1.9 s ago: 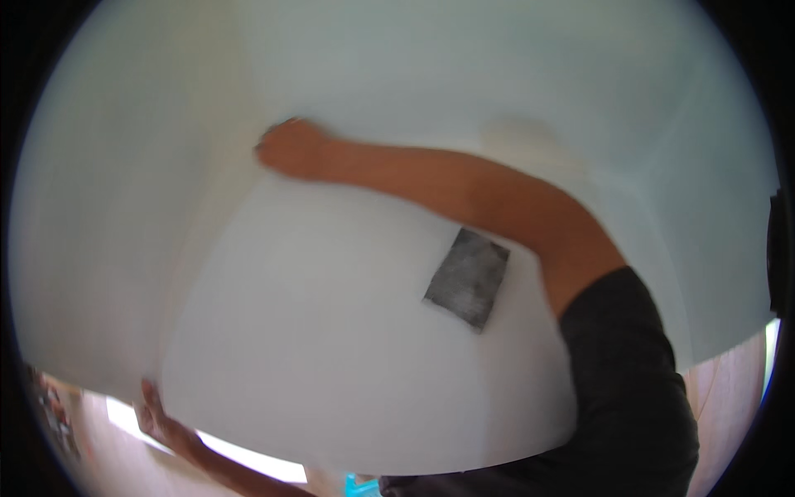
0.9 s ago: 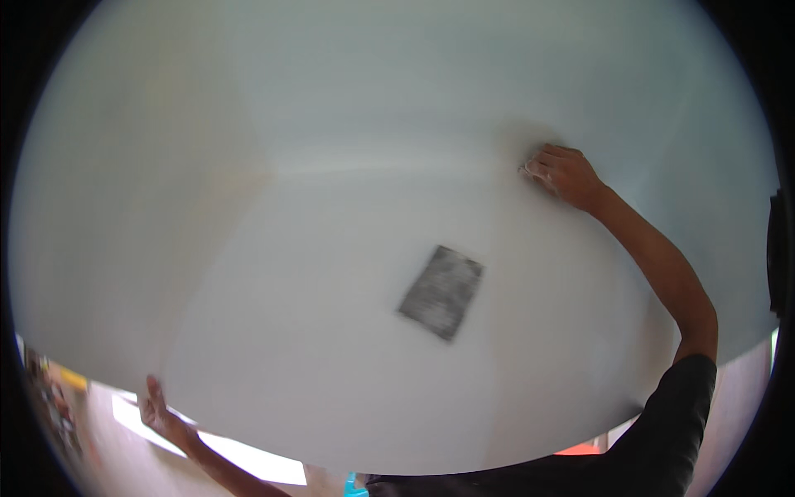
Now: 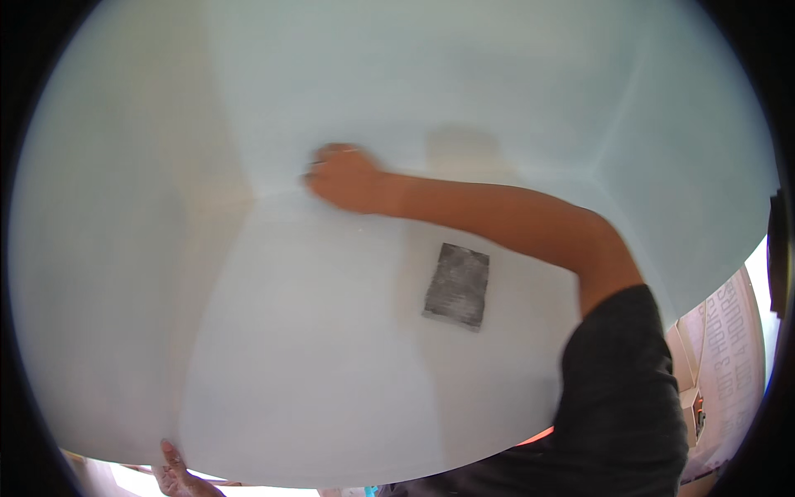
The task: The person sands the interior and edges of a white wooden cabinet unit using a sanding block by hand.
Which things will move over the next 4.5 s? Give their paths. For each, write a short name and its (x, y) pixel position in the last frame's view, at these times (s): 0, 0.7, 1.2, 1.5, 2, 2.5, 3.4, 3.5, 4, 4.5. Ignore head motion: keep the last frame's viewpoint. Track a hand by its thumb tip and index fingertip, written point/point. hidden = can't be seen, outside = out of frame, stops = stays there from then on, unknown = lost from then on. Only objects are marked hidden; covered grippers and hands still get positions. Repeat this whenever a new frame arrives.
small folded dusty sandpaper: (312, 171) (556, 168) (578, 170) (608, 190) (526, 174) (558, 167) stops
left hand: (155, 443)/(152, 436) (134, 426)/(122, 435) (524, 239)/(485, 185) (614, 233)/(626, 177) (525, 178)/(527, 170) (556, 173)/(554, 164) stops
right hand: (325, 186)/(324, 185) (561, 169)/(561, 167) (586, 142)/(581, 148) (619, 182)/(600, 180) (629, 332)/(631, 319) (618, 325)/(623, 313) (619, 321)/(626, 312) stops

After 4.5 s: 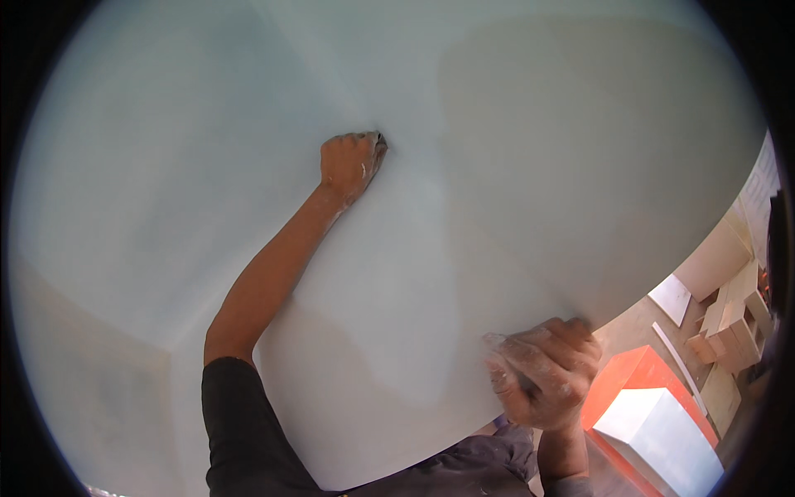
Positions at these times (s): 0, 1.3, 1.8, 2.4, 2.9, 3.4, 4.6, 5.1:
small folded dusty sandpaper: (380, 144) (265, 233) (191, 303) (258, 235) (257, 237) (353, 156) (439, 94) (335, 166)
left hand: (379, 149)/(369, 147) (265, 235)/(258, 236) (188, 307)/(184, 303) (253, 250)/(261, 229) (246, 258)/(258, 233) (340, 177)/(360, 150) (426, 106)/(445, 91) (320, 183)/(347, 156)
right hand: (497, 356)/(497, 342) (608, 299)/(601, 290) (685, 199)/(673, 191) (702, 197)/(684, 189) (696, 259)/(675, 241) (681, 284)/(665, 261) (675, 293)/(653, 273) (671, 287)/(656, 274)

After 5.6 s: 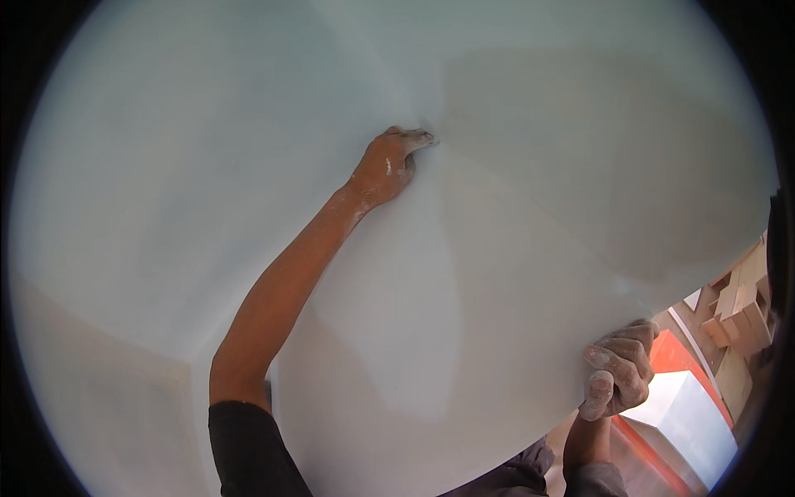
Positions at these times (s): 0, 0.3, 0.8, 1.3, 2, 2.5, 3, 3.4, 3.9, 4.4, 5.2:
small folded dusty sandpaper: (426, 139) (415, 151) (432, 137) (293, 248) (145, 280) (180, 329) (255, 285) (244, 297) (225, 315) (226, 317) (233, 309)
left hand: (406, 154)/(431, 136) (402, 164)/(421, 147) (414, 154)/(434, 135) (277, 272)/(297, 246) (156, 291)/(148, 280) (183, 339)/(180, 337) (235, 456)/(218, 449) (238, 454)/(221, 449) (239, 456)/(220, 451) (236, 459)/(219, 455) (230, 459)/(219, 455)
right hand: (596, 377)/(590, 355) (605, 372)/(595, 352) (604, 372)/(598, 353) (628, 342)/(623, 324) (264, 283)/(269, 240) (181, 317)/(182, 305) (264, 278)/(253, 283) (252, 290)/(240, 296) (235, 307)/(221, 315) (239, 304)/(224, 319) (248, 294)/(231, 311)

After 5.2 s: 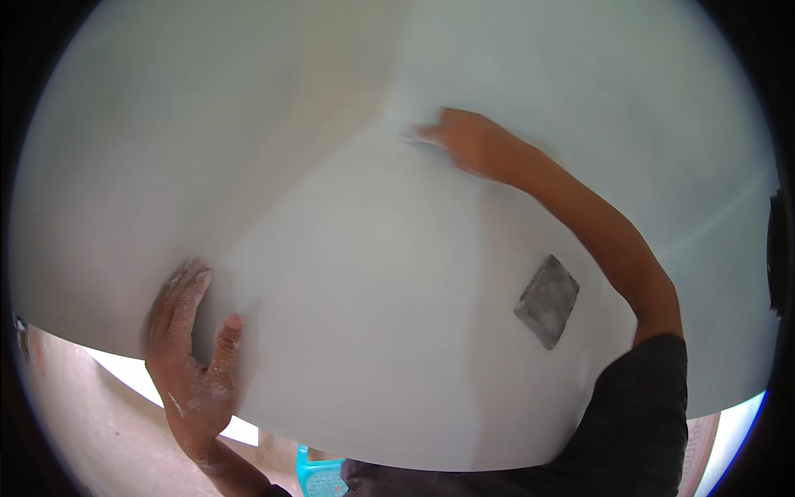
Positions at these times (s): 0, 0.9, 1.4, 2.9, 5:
small folded dusty sandpaper: (420, 135) (552, 184) (563, 199) (328, 120) outside
left hand: (236, 313)/(202, 276) (331, 241)/(286, 181) (415, 136)/(365, 114) (324, 337)/(293, 295) (113, 264)/(89, 236)
right hand: (459, 151)/(416, 135) (559, 197)/(555, 176) (577, 208)/(566, 194) (349, 138)/(320, 130) outside

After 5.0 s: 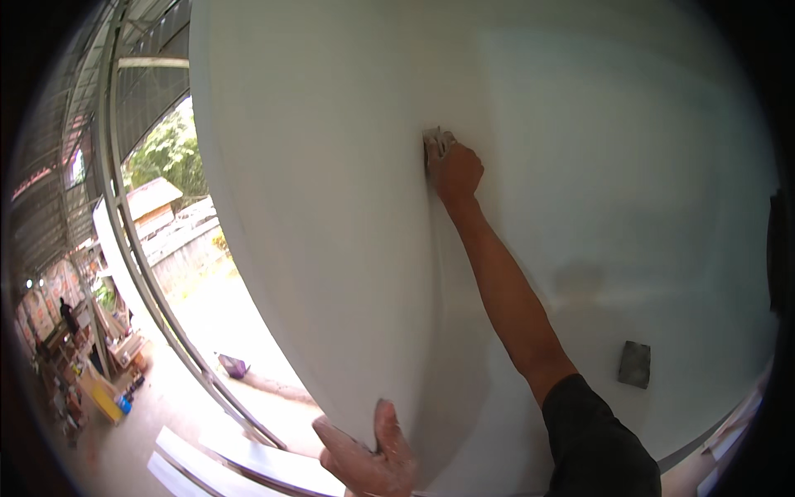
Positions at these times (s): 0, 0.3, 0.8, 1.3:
small folded dusty sandpaper: (434, 143) (435, 103) outside (436, 109)
left hand: (396, 409)/(339, 401) (410, 416)/(358, 412) (403, 420)/(349, 405) (407, 417)/(372, 416)
right hand: (430, 140)/(445, 137) (431, 95)/(444, 99) outside (430, 101)/(442, 105)

